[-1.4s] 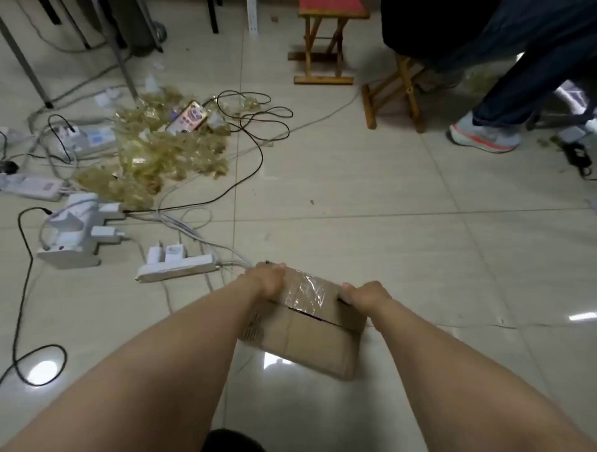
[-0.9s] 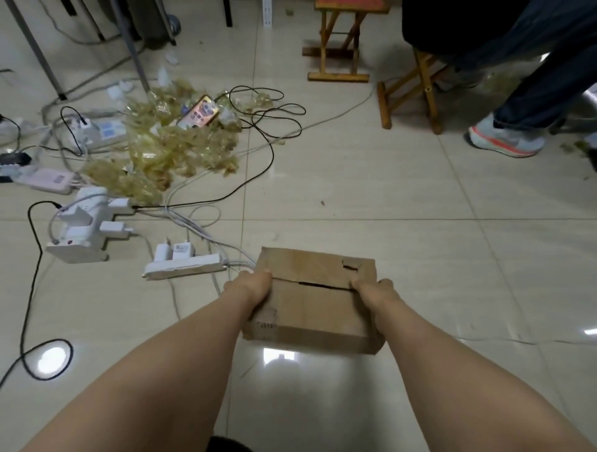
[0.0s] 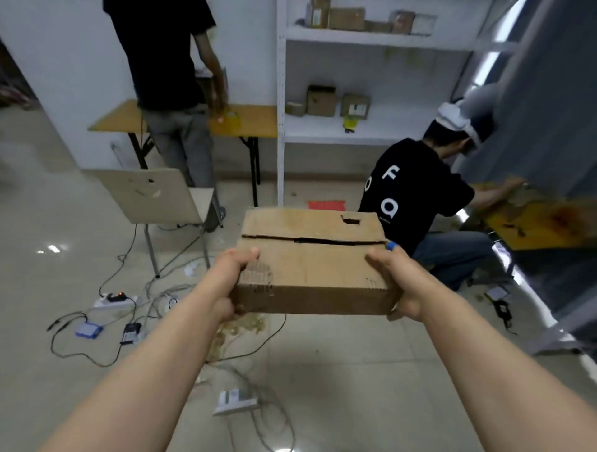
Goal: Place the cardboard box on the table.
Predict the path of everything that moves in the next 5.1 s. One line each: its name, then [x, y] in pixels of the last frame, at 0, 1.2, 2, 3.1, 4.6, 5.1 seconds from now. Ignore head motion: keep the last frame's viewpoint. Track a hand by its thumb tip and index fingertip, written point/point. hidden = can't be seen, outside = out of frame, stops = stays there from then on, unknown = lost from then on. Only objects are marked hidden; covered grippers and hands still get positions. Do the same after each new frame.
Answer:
brown cardboard box with torn flap: [314, 261] [336, 67] [319, 16] [327, 18] hidden hidden
left hand: [260, 252]/[262, 256] [287, 60]/[296, 60] [284, 14]/[289, 14] [307, 14]/[303, 12] unknown
right hand: [367, 252]/[374, 244] [388, 63]/[386, 61] [354, 12]/[353, 7] [351, 24]/[351, 18] unknown

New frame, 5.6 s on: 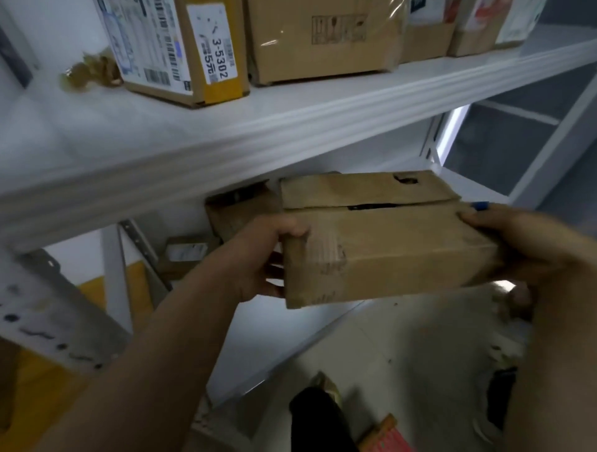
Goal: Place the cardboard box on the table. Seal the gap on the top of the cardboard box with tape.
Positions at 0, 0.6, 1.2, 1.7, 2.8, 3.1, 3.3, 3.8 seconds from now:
brown cardboard box with torn flap: hidden [307, 221] [287, 260] [284, 259] [279, 260] [287, 265] [283, 277] [279, 272]

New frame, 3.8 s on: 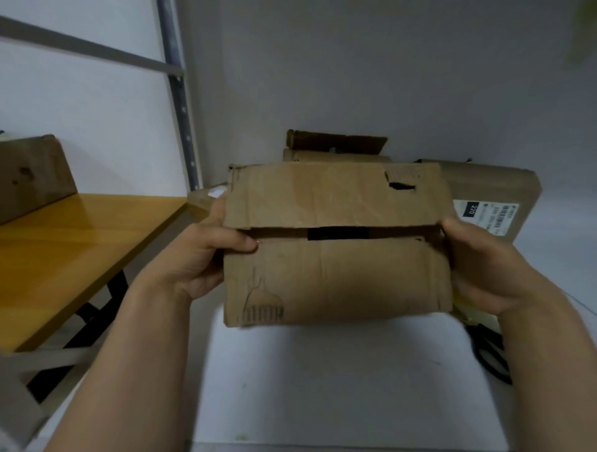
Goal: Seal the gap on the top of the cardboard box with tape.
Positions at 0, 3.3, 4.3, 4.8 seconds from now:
brown cardboard box with torn flap: [338, 244] [374, 228] [377, 197] [348, 219]
left hand: [257, 251]/[268, 205] [213, 179]/[280, 224] [215, 184]/[271, 183] [217, 244]/[221, 198]
right hand: [424, 225]/[404, 211] [473, 181]/[434, 197] [494, 178]/[435, 192] unknown

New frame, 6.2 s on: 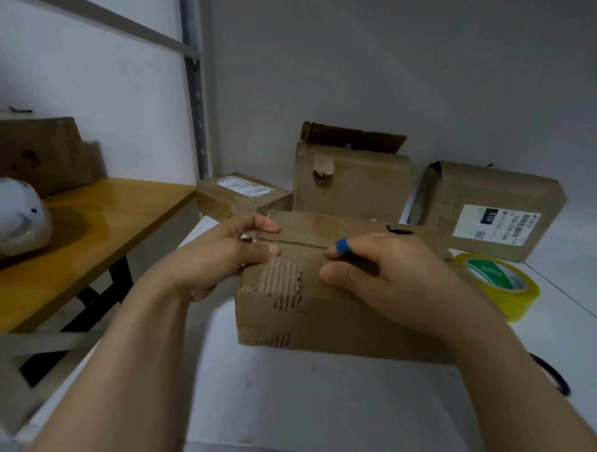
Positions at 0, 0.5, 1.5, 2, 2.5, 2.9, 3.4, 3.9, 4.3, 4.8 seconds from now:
yellowish roll of packing tape: [495, 285] [495, 285] [495, 285] [495, 285] [509, 298] [503, 267] [390, 215] hidden [384, 174] hidden
left hand: [286, 255]/[283, 231] [293, 276]/[299, 253] [284, 273]/[296, 264] [280, 264]/[296, 257] [284, 264]/[290, 255] [291, 270]/[295, 253] [344, 253]/[333, 158] [335, 229]/[333, 173] [344, 234]/[341, 162] [338, 189]/[351, 180]
right hand: [326, 268]/[325, 261] [331, 265]/[346, 276] [341, 254]/[367, 280] [444, 258]/[442, 258] [476, 251]/[471, 249] [478, 271]/[491, 273] [363, 250]/[359, 232] [382, 212]/[358, 176] [356, 226]/[350, 156] [382, 218]/[365, 139]

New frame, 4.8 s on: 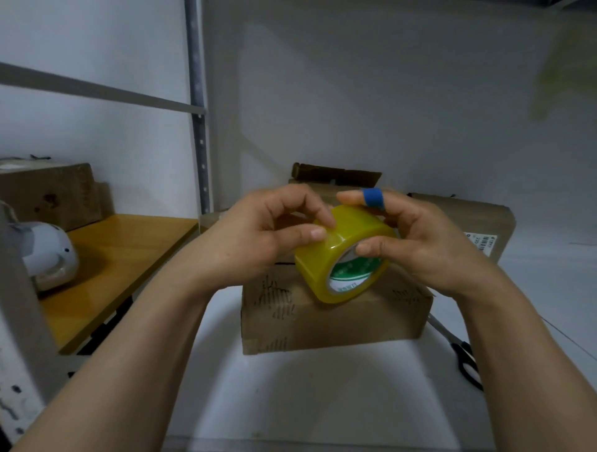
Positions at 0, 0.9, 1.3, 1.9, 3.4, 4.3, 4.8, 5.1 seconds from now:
yellowish roll of packing tape: [343, 254] [385, 268] [395, 274] [416, 238] [404, 236] [450, 304] [465, 300] [372, 273]
left hand: [324, 230]/[332, 223] [347, 212]/[337, 218] [336, 198]/[331, 213] [310, 184]/[313, 195] [301, 187]/[316, 195] [329, 241]/[368, 189] [354, 208]/[361, 202] [332, 160]/[333, 170]
right hand: [356, 250]/[341, 194] [378, 234]/[363, 195] [384, 233]/[363, 198] [394, 225]/[388, 183] [390, 240]/[389, 197] [422, 242]/[359, 226] [410, 232]/[359, 231] [387, 215]/[357, 211]

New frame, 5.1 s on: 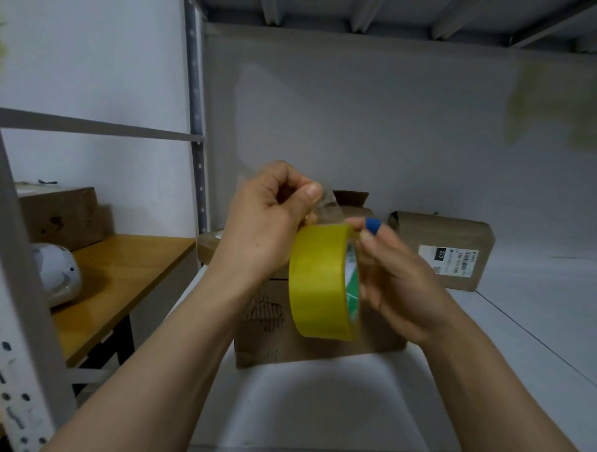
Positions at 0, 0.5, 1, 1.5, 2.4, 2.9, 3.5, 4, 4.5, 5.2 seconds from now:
yellowish roll of packing tape: [325, 281] [353, 296] [285, 396] [273, 383] [276, 400] [276, 403] [274, 401] [273, 401] [265, 402] [264, 389]
left hand: [312, 187]/[313, 196] [313, 172]/[311, 179] [281, 254]/[270, 262] [274, 262]/[268, 271] [275, 272]/[268, 275] [274, 280]/[268, 283] [276, 285]/[258, 265] [279, 292]/[278, 298] [261, 326]/[294, 304] [256, 324]/[290, 292]
right hand: [362, 234]/[337, 230] [314, 252]/[336, 206] [282, 323]/[270, 337] [267, 316]/[262, 340] [267, 330]/[265, 350] [268, 331]/[264, 358] [268, 332]/[265, 362] [262, 328]/[258, 341] [244, 359]/[261, 338] [252, 343]/[265, 328]

